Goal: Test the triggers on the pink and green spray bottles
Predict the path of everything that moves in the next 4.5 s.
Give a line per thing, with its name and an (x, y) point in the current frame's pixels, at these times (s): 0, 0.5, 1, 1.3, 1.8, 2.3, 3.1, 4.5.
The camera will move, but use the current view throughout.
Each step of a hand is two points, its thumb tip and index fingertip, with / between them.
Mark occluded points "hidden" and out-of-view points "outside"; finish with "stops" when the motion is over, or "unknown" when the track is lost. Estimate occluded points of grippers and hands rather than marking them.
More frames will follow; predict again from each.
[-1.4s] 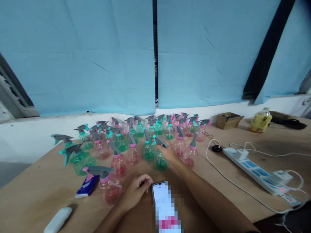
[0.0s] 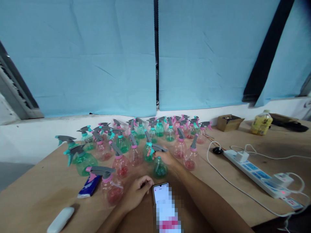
green spray bottle: (159, 162) (159, 163) (160, 164) (160, 164) (160, 164) (167, 159) (166, 148) (167, 143)
right hand: (155, 155)/(150, 154) (156, 156)/(149, 155) (155, 156)/(149, 156) (154, 156)/(151, 157) (153, 154)/(150, 154) (161, 149)/(159, 148) (164, 153)/(166, 143) (182, 155)/(183, 151)

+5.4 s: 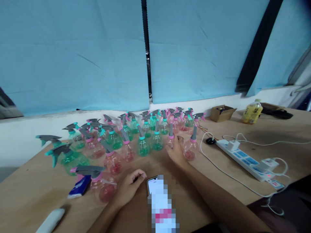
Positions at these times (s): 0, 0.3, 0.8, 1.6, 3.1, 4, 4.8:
pink spray bottle: (172, 144) (165, 154) (162, 154) (157, 158) (155, 158) (161, 156) (173, 144)
right hand: (168, 145)/(172, 134) (161, 148)/(162, 145) (156, 140)/(156, 143) (153, 149)/(148, 149) (151, 150)/(148, 150) (159, 145)/(157, 141) (172, 142)/(175, 132)

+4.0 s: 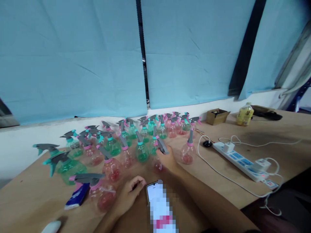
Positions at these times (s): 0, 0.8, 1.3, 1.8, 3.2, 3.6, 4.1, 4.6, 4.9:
pink spray bottle: (160, 161) (172, 148) (172, 146) (169, 144) stops
pink spray bottle: (188, 151) (188, 151) (188, 151) (188, 151) hidden (170, 157) (159, 164) (153, 162) (153, 162)
right hand: (158, 150)/(156, 146) (171, 146)/(173, 137) (169, 150)/(173, 138) (169, 151)/(174, 136) unknown

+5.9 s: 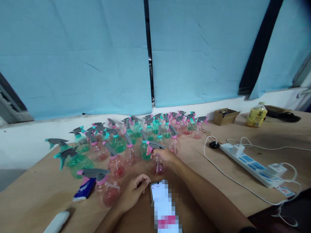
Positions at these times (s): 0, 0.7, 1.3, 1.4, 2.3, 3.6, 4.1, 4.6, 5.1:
pink spray bottle: (159, 162) (159, 162) (158, 161) (159, 162) hidden (191, 151) stops
pink spray bottle: (107, 188) (107, 188) (107, 188) (107, 188) (107, 188) (107, 188) (107, 188) (107, 188) (124, 185)
left hand: (149, 179)/(150, 187) (149, 179)/(150, 186) (149, 179)/(150, 187) (149, 179)/(150, 186) (149, 179)/(150, 186) (146, 180)/(142, 190) (140, 202)/(139, 210) (97, 193)/(82, 205) (128, 195)/(119, 179)

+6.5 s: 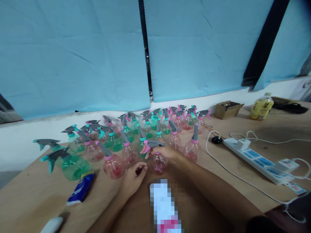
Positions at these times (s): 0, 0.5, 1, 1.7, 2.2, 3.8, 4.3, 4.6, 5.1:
pink spray bottle: (158, 160) (157, 160) (156, 159) (156, 159) (155, 160) (113, 175) (103, 194) stops
pink spray bottle: (113, 164) (113, 164) (113, 164) (113, 164) (113, 164) (113, 164) (113, 164) (107, 165) (115, 159)
left hand: (146, 167)/(147, 167) (147, 172)/(149, 175) (148, 174)/(150, 177) stops
right hand: (152, 153)/(146, 153) (152, 152)/(146, 153) (153, 152)/(147, 152) (152, 152)/(146, 153) (152, 153)/(146, 154) (108, 156)/(115, 165) (87, 196)/(100, 187) (100, 164)/(97, 161) (116, 150)/(108, 142)

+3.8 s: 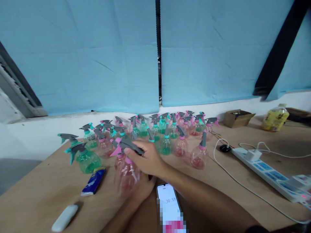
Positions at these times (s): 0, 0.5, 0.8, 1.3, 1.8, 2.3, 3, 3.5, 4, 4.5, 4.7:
pink spray bottle: (127, 170) (116, 187) stops
pink spray bottle: (120, 162) (120, 162) (120, 161) (128, 156) (163, 156) (161, 160) stops
right hand: (126, 152)/(130, 160) (105, 185)/(115, 180) (117, 159)/(113, 156) (131, 148)/(124, 140) (161, 138)/(163, 130) (156, 148)/(157, 140) (153, 152)/(147, 147) (154, 152)/(150, 150) (156, 153)/(151, 153) stops

